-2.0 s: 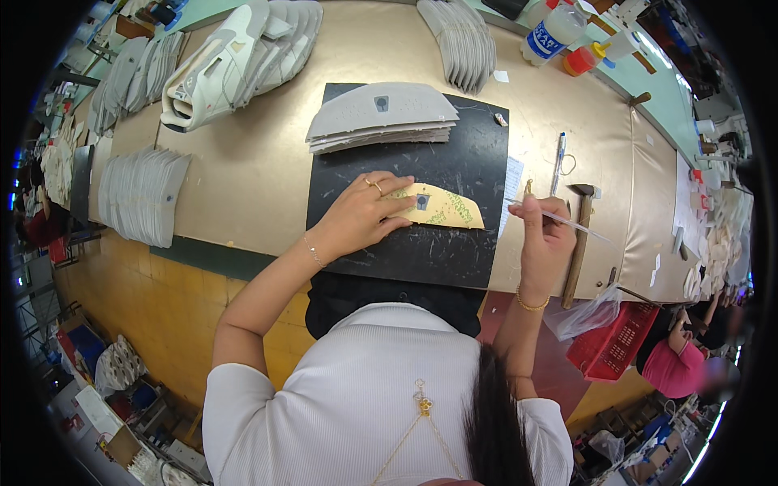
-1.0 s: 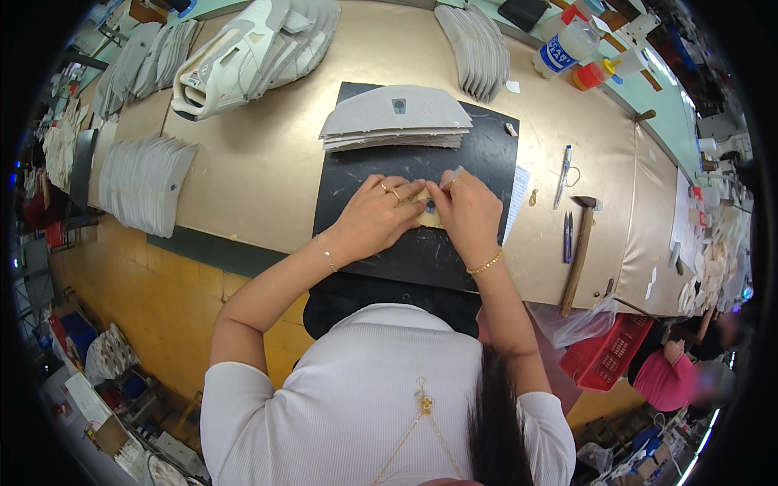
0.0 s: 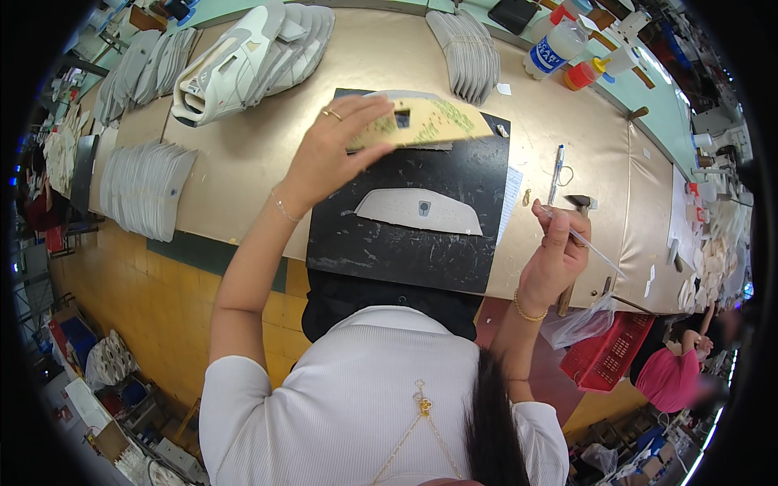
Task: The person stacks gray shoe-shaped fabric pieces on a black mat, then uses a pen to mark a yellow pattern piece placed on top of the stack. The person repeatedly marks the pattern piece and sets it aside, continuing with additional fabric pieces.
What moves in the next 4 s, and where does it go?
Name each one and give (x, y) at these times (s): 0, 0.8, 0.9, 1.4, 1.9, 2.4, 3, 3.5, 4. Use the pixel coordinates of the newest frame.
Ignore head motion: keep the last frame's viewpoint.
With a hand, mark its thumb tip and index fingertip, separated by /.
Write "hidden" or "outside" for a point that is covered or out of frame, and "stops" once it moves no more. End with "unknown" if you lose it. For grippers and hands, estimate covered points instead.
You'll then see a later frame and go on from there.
yellow pattern template: (413, 122) (427, 213) (427, 213) (426, 212) (420, 218) (424, 214) (437, 178) (428, 211) (426, 211)
thin translucent marking pen: (581, 239) (536, 237) (526, 232) (465, 186) (421, 189) (454, 174) (592, 237) (573, 232) (551, 223)
single gray fabric piece: (407, 96) (395, 115) (395, 115) (395, 115) (395, 115) (395, 115) (395, 115) hidden hidden
left hand: (387, 149)/(389, 110) (406, 232)/(415, 210) (407, 231)/(416, 210) (407, 229)/(414, 211) (408, 229)/(414, 209) (408, 230)/(416, 210) (411, 203)/(413, 172) (405, 229)/(415, 207) (404, 229)/(412, 208)
right hand: (560, 215)/(552, 212) (494, 217)/(492, 218) (484, 216)/(483, 216) (435, 195)/(438, 195) (423, 192)/(427, 193) (427, 190)/(435, 192) (558, 212)/(557, 211) (528, 210)/(530, 208) (499, 208)/(501, 205)

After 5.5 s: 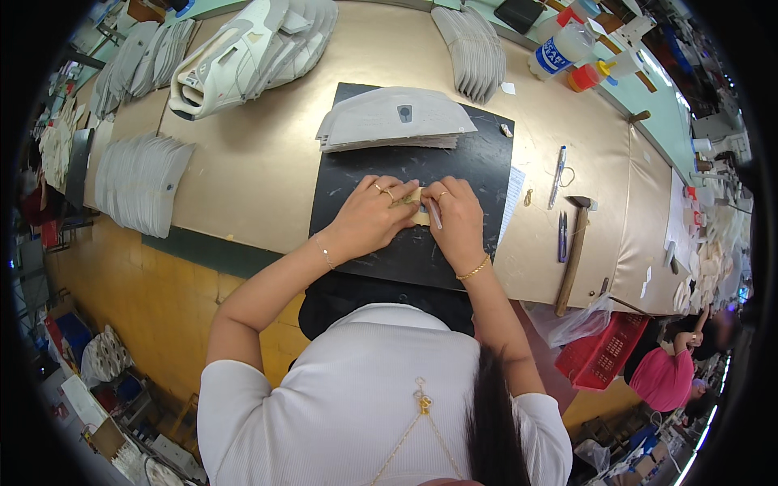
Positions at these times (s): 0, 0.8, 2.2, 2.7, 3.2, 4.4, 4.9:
yellow pattern template: (419, 210) (428, 126) (423, 230) stops
thin translucent marking pen: (434, 213) (582, 230) (439, 195) stops
stack of gray fabric pieces: (395, 123) (395, 123) (402, 140) (407, 135) (399, 126) (375, 93) (345, 145)
left hand: (408, 222)/(414, 205) (395, 153)/(401, 125) (378, 168)/(367, 109) (378, 182)/(366, 107) (393, 177)/(370, 97) (393, 129)/(358, 89) (281, 194)/(342, 150)
right hand: (426, 195)/(430, 199) (548, 207)/(546, 207) (560, 169)/(565, 171) (581, 161)/(580, 158) (461, 75)/(467, 50) (486, 62)/(484, 57) (400, 89)/(395, 65)

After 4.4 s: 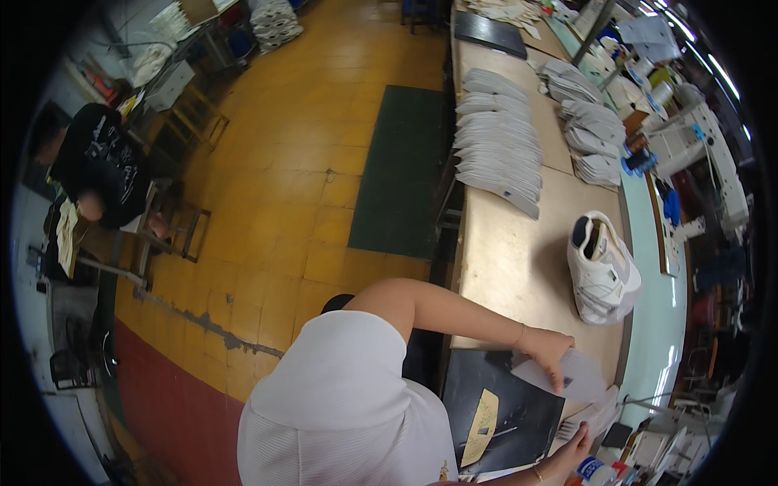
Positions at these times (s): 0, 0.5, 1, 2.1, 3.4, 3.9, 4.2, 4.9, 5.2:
stack of gray fabric pieces: (569, 374) (540, 366) (525, 392) (518, 381) (520, 152) (500, 96) (507, 98) (504, 85) (504, 85)
thin rubber band: hidden hidden (547, 440) (544, 474) hidden hidden hidden hidden hidden
left hand: (549, 394)/(567, 355) (533, 350)/(543, 371) (526, 391)/(529, 394) (543, 374)/(556, 357) (497, 166)/(507, 119) (480, 102)/(493, 72) (491, 109)/(501, 73) (581, 388)/(609, 394) (569, 436)/(598, 428)
right hand: (583, 427)/(585, 423) (571, 388)/(584, 378) (578, 432)/(608, 403) (518, 484)/(571, 444) (450, 352)/(459, 343) (455, 347)/(460, 344) (454, 344)/(459, 341) (489, 414)/(499, 412) (489, 431)/(498, 431)

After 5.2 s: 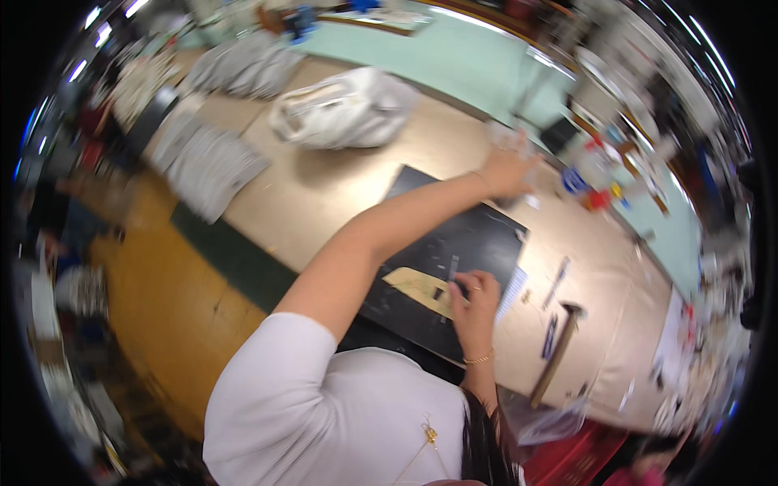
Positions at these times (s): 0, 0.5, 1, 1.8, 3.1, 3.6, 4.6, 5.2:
thin translucent marking pen: (453, 267) (453, 267) (453, 267) (453, 267) (450, 268) (524, 301) (520, 270) (405, 264)
stack of gray fabric pieces: (511, 152) (502, 147) (492, 155) (476, 210) (378, 228) (462, 232) (458, 231) (454, 231)
thin rubber band: hidden hidden hidden (463, 217) (536, 270) stops
left hand: (529, 192)/(538, 157) (503, 192)/(521, 166) (500, 154)/(478, 118) (455, 243)/(464, 186) (333, 231)/(375, 213) (424, 267)/(452, 209) (422, 270)/(444, 208) (424, 251)/(444, 206)
right hand: (453, 286)/(458, 277) (445, 301)/(449, 293) (472, 281)/(476, 273) (479, 242)/(488, 240) (443, 277)/(452, 278) (527, 285)/(528, 272) (504, 241)/(504, 238) (403, 280)/(401, 274)

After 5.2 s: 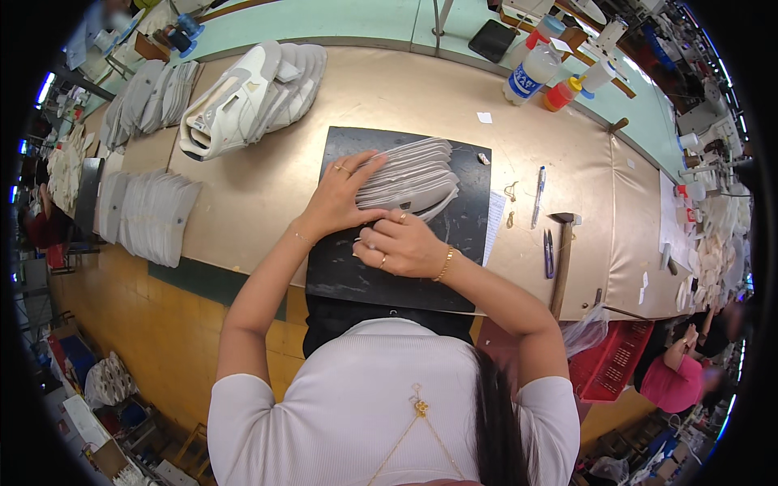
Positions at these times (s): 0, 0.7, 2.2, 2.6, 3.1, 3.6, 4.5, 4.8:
yellow pattern template: (410, 253) (410, 253) (410, 253) (410, 253) (412, 255) (451, 236) (501, 190) (483, 180)
thin translucent marking pen: (361, 239) (450, 230) (459, 200) (482, 214) (435, 281) (514, 275) (548, 255) (542, 247)
stack of gray fabric pieces: (405, 180) (402, 187) (398, 198) (402, 192) (415, 195) (410, 187) (409, 211) (408, 211)
left hand: (383, 210)/(385, 157) (381, 241)/(387, 166) (384, 242)/(367, 163) (386, 239)/(386, 169) (391, 236)/(386, 166) (389, 228)/(383, 160) (402, 209)/(399, 183) (392, 194)/(395, 180)
right hand: (370, 251)/(365, 247) (428, 232)/(431, 203) (430, 182)/(437, 161) (453, 187)/(467, 165) (421, 275)/(435, 249) (487, 261)/(500, 257) (535, 213)/(537, 199) (525, 203)/(525, 188)

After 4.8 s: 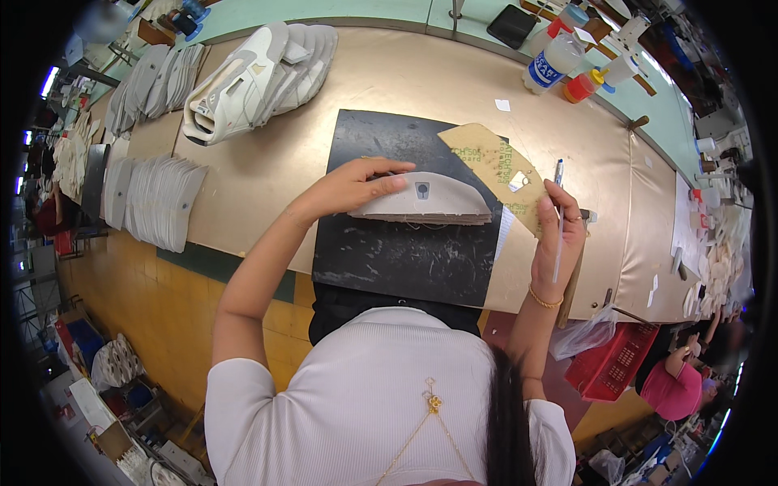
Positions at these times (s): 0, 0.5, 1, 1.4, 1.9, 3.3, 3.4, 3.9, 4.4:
yellow pattern template: (502, 174) (425, 198) (423, 200) (427, 203) (424, 204) (423, 169) (417, 152) (416, 166) (429, 200)
thin translucent marking pen: (558, 245) (485, 226) (479, 224) (495, 212) (472, 164) (592, 185) (595, 192) (581, 194) (578, 193)
single gray fabric piece: (422, 192) (425, 188) (428, 183) (431, 178) hidden (431, 185) (435, 168) (388, 116) (388, 116)
left hand: (405, 181)/(408, 166) (407, 226)/(408, 190) (407, 228)/(411, 195) (405, 231)/(412, 199) (409, 230)/(412, 201) (401, 192)/(397, 164) (395, 178)/(388, 148) (396, 193)/(398, 162) (407, 226)/(413, 196)
right hand: (543, 199)/(544, 182) (456, 186)/(455, 177) (453, 191)/(453, 181) (472, 173)/(471, 156) (427, 171)/(435, 178) (561, 160)/(548, 166) (571, 169)/(557, 174) (552, 173)/(543, 177) (538, 174)/(536, 177)

